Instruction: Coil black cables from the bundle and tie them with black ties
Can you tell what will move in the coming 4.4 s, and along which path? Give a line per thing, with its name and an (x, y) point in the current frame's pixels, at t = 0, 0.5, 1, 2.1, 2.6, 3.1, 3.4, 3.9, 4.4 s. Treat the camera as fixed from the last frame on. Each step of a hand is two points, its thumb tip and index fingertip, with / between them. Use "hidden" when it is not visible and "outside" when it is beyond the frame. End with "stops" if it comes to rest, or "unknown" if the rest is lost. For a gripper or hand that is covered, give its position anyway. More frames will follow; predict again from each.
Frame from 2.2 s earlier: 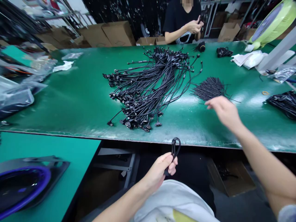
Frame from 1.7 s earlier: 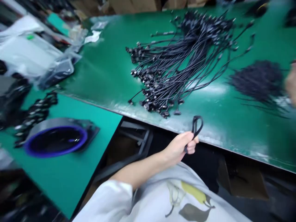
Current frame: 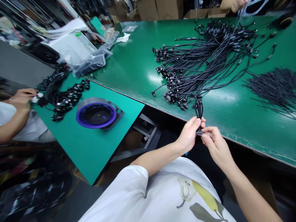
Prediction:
black cable with connectors: (199, 117) (211, 134) (211, 138) (218, 148) (211, 136) (228, 126) (203, 144) (229, 118) (219, 123)
thin black twist tie: (218, 131) (211, 135) (210, 140) hidden hidden (226, 125) hidden hidden hidden
left hand: (201, 117)/(204, 120) (211, 138)/(215, 133) (209, 141)/(210, 139) (222, 156)/(215, 154) (212, 133)/(211, 127) (219, 141)/(215, 154) (203, 118)/(215, 133) (232, 140)/(225, 119) (228, 121)/(230, 111)
right hand: (208, 133)/(207, 130) (211, 139)/(207, 135) (212, 145)/(208, 146) (209, 153)/(217, 158) (212, 136)/(216, 139) (234, 124)/(231, 131) (208, 149)/(210, 149) (230, 131)/(224, 126) (228, 136)/(221, 131)

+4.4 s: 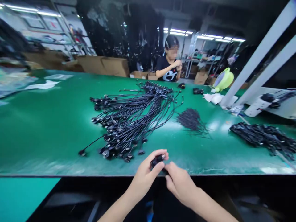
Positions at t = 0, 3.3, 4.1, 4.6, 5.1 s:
black cable with connectors: hidden (112, 111) (132, 145) (150, 188) (139, 187)
left hand: (162, 162)/(163, 149) (94, 141)/(95, 148) (76, 181)/(76, 182) (133, 217)/(146, 217) (107, 188)/(127, 170)

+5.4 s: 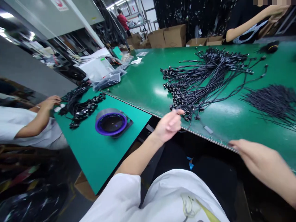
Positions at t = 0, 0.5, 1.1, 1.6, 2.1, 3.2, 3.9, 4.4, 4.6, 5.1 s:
black cable with connectors: (197, 125) (194, 118) (213, 152) (215, 145) (217, 157) hidden (226, 142) (221, 129) (223, 130) (215, 135)
thin black twist tie: hidden hidden hidden hidden hidden hidden hidden outside (241, 124) hidden
left hand: (177, 112)/(183, 116) (167, 112)/(177, 106) (223, 168)/(220, 175) (213, 142)/(211, 160) (223, 169)/(218, 176) (210, 147)/(211, 154) (222, 143)/(221, 151) (219, 131)/(221, 138) (220, 131)/(221, 127) (207, 138)/(213, 140)
right hand: (237, 150)/(229, 146) (260, 151)/(247, 146) (228, 170)/(225, 174) (232, 139)/(225, 146) (231, 161)/(214, 142) (211, 154)/(210, 140) (261, 127)/(252, 130) outside (250, 122)/(248, 126) (213, 146)/(207, 137)

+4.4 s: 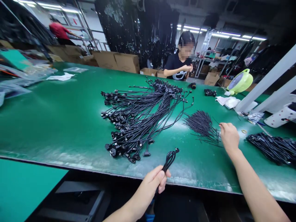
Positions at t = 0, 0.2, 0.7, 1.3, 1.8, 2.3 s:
black cable with connectors: (167, 165) (169, 167) (161, 178) (164, 188) (149, 189) (147, 200)
thin black twist tie: (217, 122) (184, 152) hidden hidden (149, 193) hidden
left hand: (165, 170)/(169, 177) (165, 173)/(169, 161) (153, 186)/(161, 185) (156, 201)/(160, 210) (136, 179)/(155, 181) (132, 185)/(153, 209)
right hand: (221, 126)/(219, 126) (189, 149)/(189, 152) (159, 200)/(153, 186) (158, 210)/(160, 204) (155, 183)/(157, 189) (159, 196)/(160, 200)

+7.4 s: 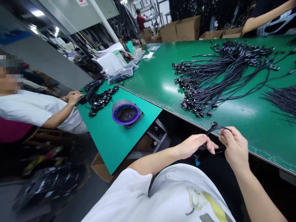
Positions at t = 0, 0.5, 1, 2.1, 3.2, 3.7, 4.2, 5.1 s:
black cable with connectors: (216, 137) (213, 143) (215, 154) (202, 126) hidden (235, 148) (223, 123) (215, 115)
left hand: (206, 135)/(209, 147) (209, 146)/(207, 155) (214, 159)/(218, 168) (204, 123)/(207, 130) (234, 147)/(232, 154) (231, 146)/(226, 151) (224, 122)/(223, 131) (214, 137)/(219, 127)
right hand: (222, 131)/(219, 134) (209, 136)/(213, 135) (231, 136)/(221, 144) (209, 142)/(207, 140) (246, 152)/(239, 142) (240, 150)/(243, 152) outside unknown

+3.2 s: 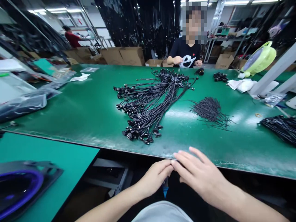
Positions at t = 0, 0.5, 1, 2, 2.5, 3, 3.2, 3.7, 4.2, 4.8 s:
black cable with connectors: hidden (181, 166) (166, 144) (158, 137) (155, 134) (159, 147) (157, 156) (163, 157) (180, 166) (192, 142)
thin black twist tie: hidden hidden hidden hidden hidden hidden hidden (165, 160) (179, 152) (194, 143)
left hand: (176, 169)/(178, 175) (177, 167)/(175, 173) (166, 144)/(168, 152) (162, 162)/(167, 147) (151, 138)/(158, 131) (150, 153)/(160, 162) (149, 152)/(157, 162) (162, 168)/(169, 155) (173, 162)/(176, 160) (190, 146)/(192, 132)
right hand: (184, 171)/(177, 163) (184, 167)/(187, 166) (212, 98)/(212, 99) unknown

